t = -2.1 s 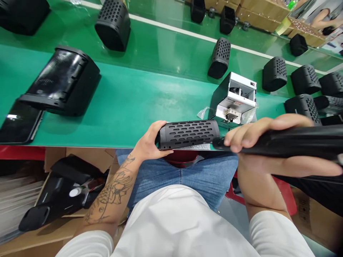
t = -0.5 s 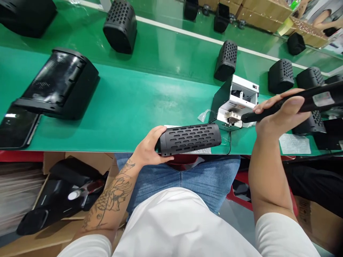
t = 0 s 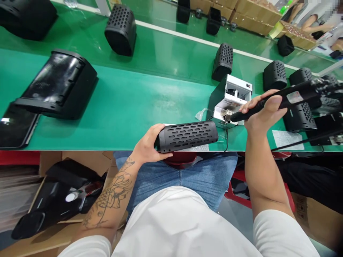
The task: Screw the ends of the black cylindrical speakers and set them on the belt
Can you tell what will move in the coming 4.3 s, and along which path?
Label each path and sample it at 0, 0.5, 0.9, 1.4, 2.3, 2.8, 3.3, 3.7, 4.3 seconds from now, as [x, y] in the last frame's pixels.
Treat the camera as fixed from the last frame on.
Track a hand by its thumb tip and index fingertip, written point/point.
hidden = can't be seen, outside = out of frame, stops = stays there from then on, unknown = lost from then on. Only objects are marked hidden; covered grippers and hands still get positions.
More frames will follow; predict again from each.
black electric screwdriver: [276, 101] [240, 159] [201, 145] [248, 124] [291, 105] [289, 134] [278, 137] [291, 121] [294, 116]
black perforated cylindrical speaker: [188, 136] [185, 136] [178, 137] [171, 139] [191, 136] [189, 133] stops
left hand: [172, 153]/[164, 125] [175, 153]/[167, 125] [176, 154]/[169, 125] [176, 152]/[168, 125] [183, 146]/[193, 126] [188, 145]/[191, 122] [188, 146]/[191, 122] [188, 146]/[190, 122] [188, 145]/[189, 119]
right hand: [270, 91]/[261, 96] [239, 216]/[199, 140] [168, 179]/[172, 145] unknown

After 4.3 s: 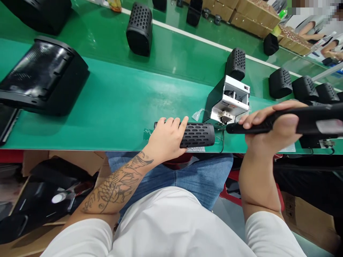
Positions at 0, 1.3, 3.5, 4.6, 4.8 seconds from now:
black electric screwdriver: [289, 121] [280, 117] hidden [285, 112] [277, 103]
black perforated cylindrical speaker: [185, 134] [186, 135] [169, 124] [202, 52] [202, 52]
black perforated cylindrical speaker: [139, 29] [139, 29] [139, 29] [150, 43] [150, 98]
left hand: [183, 146]/[185, 119] [184, 146]/[184, 120] [158, 143]/[149, 113] [147, 56]/[127, 45] [139, 119]/[120, 89]
right hand: [285, 117]/[273, 113] [249, 111]/[244, 109] unknown

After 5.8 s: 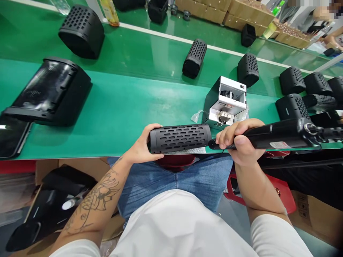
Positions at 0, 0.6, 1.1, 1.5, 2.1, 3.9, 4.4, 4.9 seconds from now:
black electric screwdriver: [265, 136] [260, 142] [263, 100] [265, 143] [227, 143] hidden hidden [173, 153]
black perforated cylindrical speaker: [180, 138] [179, 138] [179, 138] [179, 138] [175, 139] [166, 143] [163, 143] [159, 147]
left hand: [164, 155]/[160, 127] [164, 156]/[160, 127] [165, 156]/[161, 128] [165, 156]/[160, 127] [166, 156]/[162, 127] [169, 156]/[165, 126] [170, 156]/[166, 127] [172, 152]/[163, 131]
right hand: [235, 137]/[236, 138] [226, 148]/[232, 146] [244, 91]/[249, 95] [249, 139]/[251, 129] [186, 149]/[198, 147] unknown

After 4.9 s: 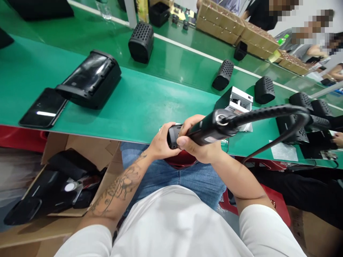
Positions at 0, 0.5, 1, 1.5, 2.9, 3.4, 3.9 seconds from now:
black electric screwdriver: [206, 129] [267, 105] [313, 135] [275, 133] [273, 110] [260, 125] [247, 128]
black perforated cylindrical speaker: [177, 136] [194, 144] [192, 131] [191, 132] [194, 132] stops
left hand: [181, 147]/[177, 126] [180, 152]/[205, 144] [192, 142]/[198, 123] [193, 142]/[198, 121] [183, 141]/[183, 115] [181, 148]/[178, 120] [181, 148]/[179, 119]
right hand: [169, 149]/[184, 141] [258, 93]/[257, 103] [292, 125]/[290, 128] [244, 128]/[247, 133] [258, 101]/[261, 107] [227, 126]/[229, 127] [211, 133]/[219, 135]

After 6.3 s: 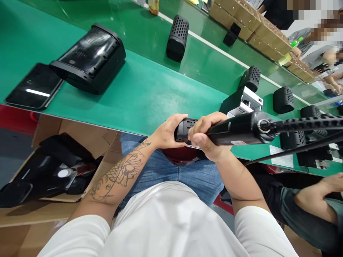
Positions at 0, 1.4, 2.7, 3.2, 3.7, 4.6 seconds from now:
black electric screwdriver: [233, 130] [279, 127] [311, 149] [295, 146] [287, 148] [309, 136]
black perforated cylindrical speaker: [188, 131] [230, 70] stops
black perforated cylindrical speaker: [177, 38] [186, 37] [208, 132] stops
left hand: [187, 145]/[188, 117] [197, 60]/[184, 42] [176, 144]/[181, 118] [179, 145]/[183, 118] stops
right hand: [189, 141]/[199, 136] [270, 121]/[272, 126] [276, 140]/[275, 142] [261, 137]/[263, 143] [248, 149]/[256, 150] [306, 126]/[296, 130]

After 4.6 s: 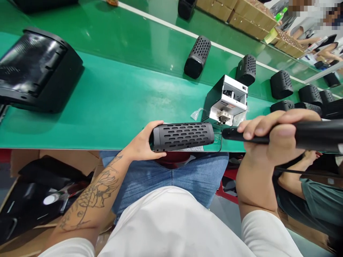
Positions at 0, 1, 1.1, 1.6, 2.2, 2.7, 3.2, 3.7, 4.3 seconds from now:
black electric screwdriver: [289, 135] [241, 144] [237, 143] [269, 103] [253, 171] [200, 149] [199, 142] [298, 98] [294, 118]
black perforated cylindrical speaker: [183, 136] [182, 136] [181, 137] [182, 136] [183, 136] [175, 136] [171, 136] [185, 142] [183, 134]
left hand: [164, 153]/[163, 122] [165, 153]/[164, 122] [164, 152]/[163, 122] [164, 151]/[162, 123] [166, 153]/[165, 122] [169, 153]/[167, 123] [169, 153]/[167, 122] [178, 176]/[175, 157] [181, 145]/[185, 123]
right hand: [282, 126]/[277, 126] [191, 153]/[204, 149] [189, 155]/[203, 150] [259, 87]/[258, 97] [225, 192]/[225, 154] [150, 168]/[171, 148] [148, 169]/[171, 149] [282, 84]/[273, 92] [279, 107]/[270, 109]

